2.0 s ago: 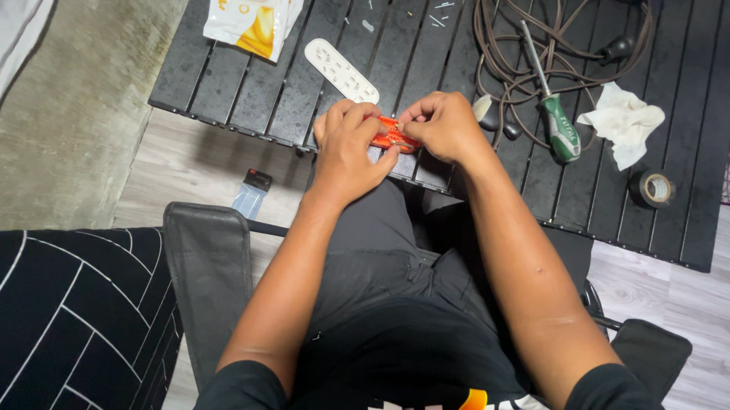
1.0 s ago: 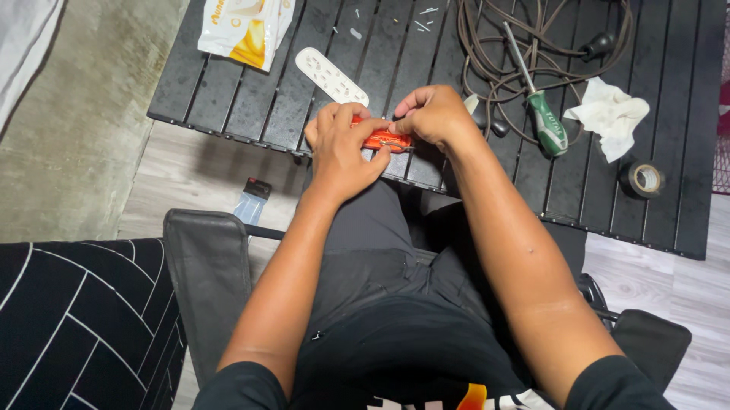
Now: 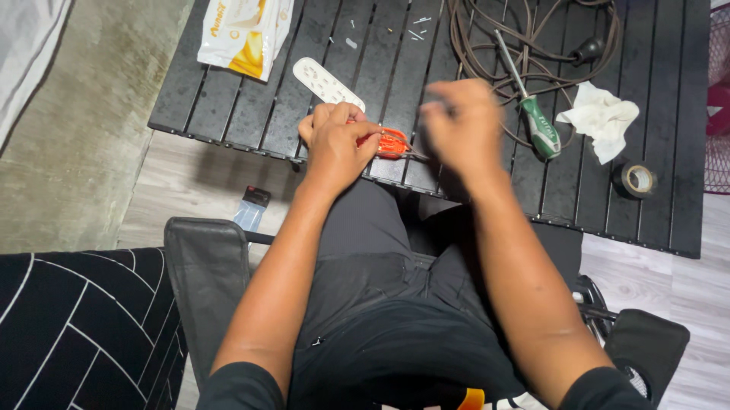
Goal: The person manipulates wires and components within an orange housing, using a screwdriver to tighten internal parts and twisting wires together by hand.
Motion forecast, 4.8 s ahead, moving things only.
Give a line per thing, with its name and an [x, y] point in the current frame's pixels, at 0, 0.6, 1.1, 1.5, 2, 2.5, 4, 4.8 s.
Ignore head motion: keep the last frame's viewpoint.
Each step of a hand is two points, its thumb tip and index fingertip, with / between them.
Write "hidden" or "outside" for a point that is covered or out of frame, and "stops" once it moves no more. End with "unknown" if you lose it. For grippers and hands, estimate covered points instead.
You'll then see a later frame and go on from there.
green-handled screwdriver: [529, 105] [536, 97] [510, 100] [452, 98] [429, 89] [457, 85] [410, 77] [426, 71]
right hand: [430, 107]/[435, 89] [549, 116]/[567, 95] [541, 93]/[600, 60] [460, 93]/[504, 51] [419, 88]/[442, 46] [468, 69]/[510, 34] [403, 75]/[426, 39] [427, 62]/[456, 37]

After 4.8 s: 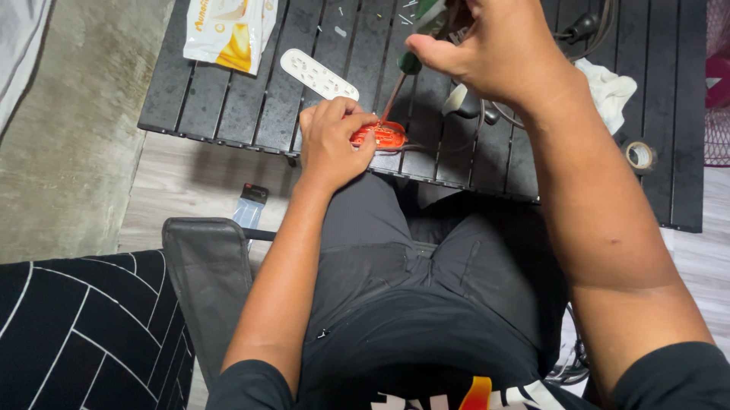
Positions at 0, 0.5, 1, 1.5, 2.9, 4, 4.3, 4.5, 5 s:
green-handled screwdriver: [414, 55] [412, 57] [413, 50] [422, 56] [417, 60] [415, 57] [418, 57] [416, 52] [449, 57]
right hand: [415, 45]/[443, 17] [418, 47]/[432, 10] [400, 59]/[427, 15] [411, 63]/[435, 15] [412, 62]/[424, 15] [391, 64]/[414, 11] [390, 74]/[420, 2] [390, 68]/[422, 10] [467, 6]/[471, 21]

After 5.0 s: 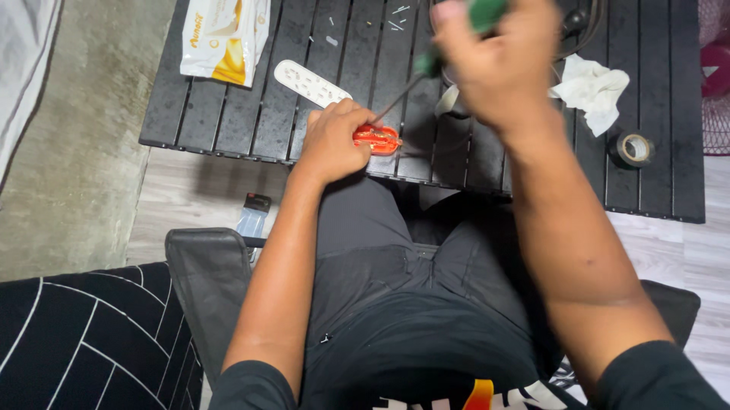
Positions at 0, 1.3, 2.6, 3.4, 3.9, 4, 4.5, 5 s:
green-handled screwdriver: [433, 61] [410, 132] [408, 145] [410, 117] [411, 115] [419, 111] [415, 124] [410, 137]
brown power cord with plug: [573, 43] [500, 57] [503, 56] [503, 59] [500, 55] stops
right hand: [447, 12]/[453, 27] [403, 141]/[395, 134] [404, 147]/[403, 142] [395, 138]/[401, 135] [394, 134]/[404, 130] [402, 126]/[409, 124] [394, 140]/[389, 129] [392, 153]/[391, 128]

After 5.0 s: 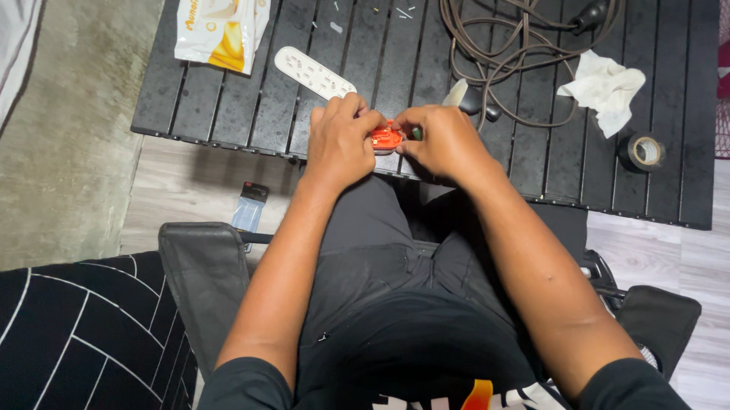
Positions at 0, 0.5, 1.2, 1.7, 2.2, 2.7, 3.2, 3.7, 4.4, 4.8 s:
green-handled screwdriver: [419, 133] [422, 135] [464, 136] [497, 137] [519, 167] [512, 143] [423, 116] [481, 75] [422, 69] [416, 68]
brown power cord with plug: [516, 50] [514, 51] [516, 52] [517, 51] [516, 50] [514, 50] [517, 49] [552, 49] stops
right hand: [399, 150]/[399, 124] [408, 141]/[408, 128] [409, 136]/[406, 128] [409, 138]/[401, 134] [407, 140]/[397, 132] [406, 141]/[396, 135] [413, 137]/[409, 109] [505, 10]/outside outside [421, 3]/[435, 2]

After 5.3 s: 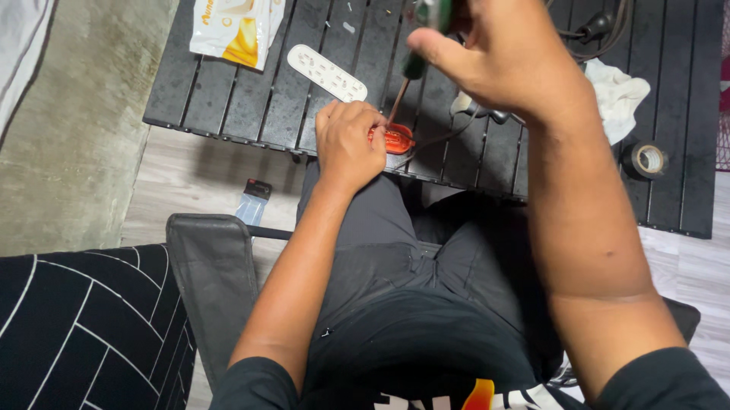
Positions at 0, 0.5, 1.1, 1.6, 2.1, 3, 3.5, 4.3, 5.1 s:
orange power strip housing: [391, 139] [392, 138] [389, 138] [391, 139] [391, 138] [390, 137] [387, 137] [399, 163] [419, 169]
green-handled screwdriver: [416, 59] [421, 66] [417, 59] [422, 66] [423, 67] [427, 63] [488, 50] [478, 131] [489, 121]
brown power cord with plug: [582, 51] [582, 51] [582, 51] [582, 51] [582, 51] [582, 51] [582, 51] [565, 64] [565, 79]
left hand: [382, 129]/[382, 128] [380, 128]/[381, 126] [379, 128]/[381, 124] [379, 129]/[382, 127] [380, 129]/[383, 125] [376, 127]/[383, 123] [378, 129]/[383, 113] [410, 147]/[404, 138] [418, 151]/[434, 132]
right hand: [421, 40]/[443, 24] [406, 38]/[441, 14] [403, 68]/[443, 44] [404, 49]/[427, 24] [395, 39]/[454, 7] [409, 58]/[461, 21] outside/[541, 11] [483, 151]/[475, 111] [436, 145]/[451, 124]

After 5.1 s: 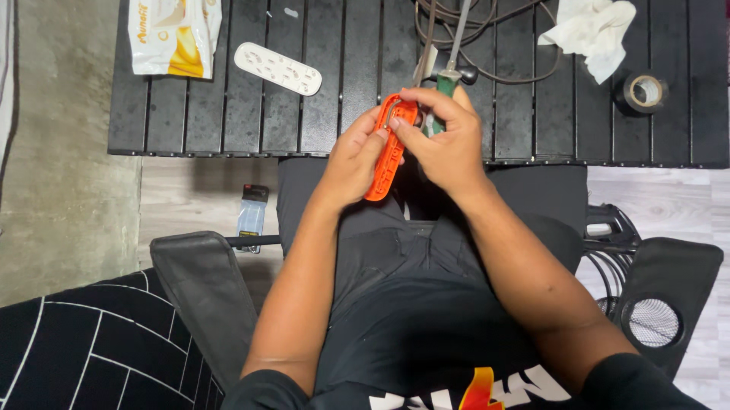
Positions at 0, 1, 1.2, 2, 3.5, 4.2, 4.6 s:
orange power strip housing: [388, 150] [392, 151] [392, 151] [396, 152] [354, 128] stops
green-handled screwdriver: [446, 82] [435, 83] [437, 81] [439, 80] [453, 139] stops
brown power cord with plug: [479, 25] [470, 25] [471, 26] [475, 23] [461, 12] stops
left hand: [384, 131]/[398, 106] [391, 132]/[399, 109] [390, 132]/[399, 107] [393, 135]/[400, 107] [342, 98]/[358, 78] [348, 100]/[361, 80] [348, 101]/[361, 80]
right hand: [396, 121]/[406, 95] [396, 126]/[416, 105] [398, 124]/[418, 103] [400, 128]/[421, 104] [460, 153]/[460, 128] stops

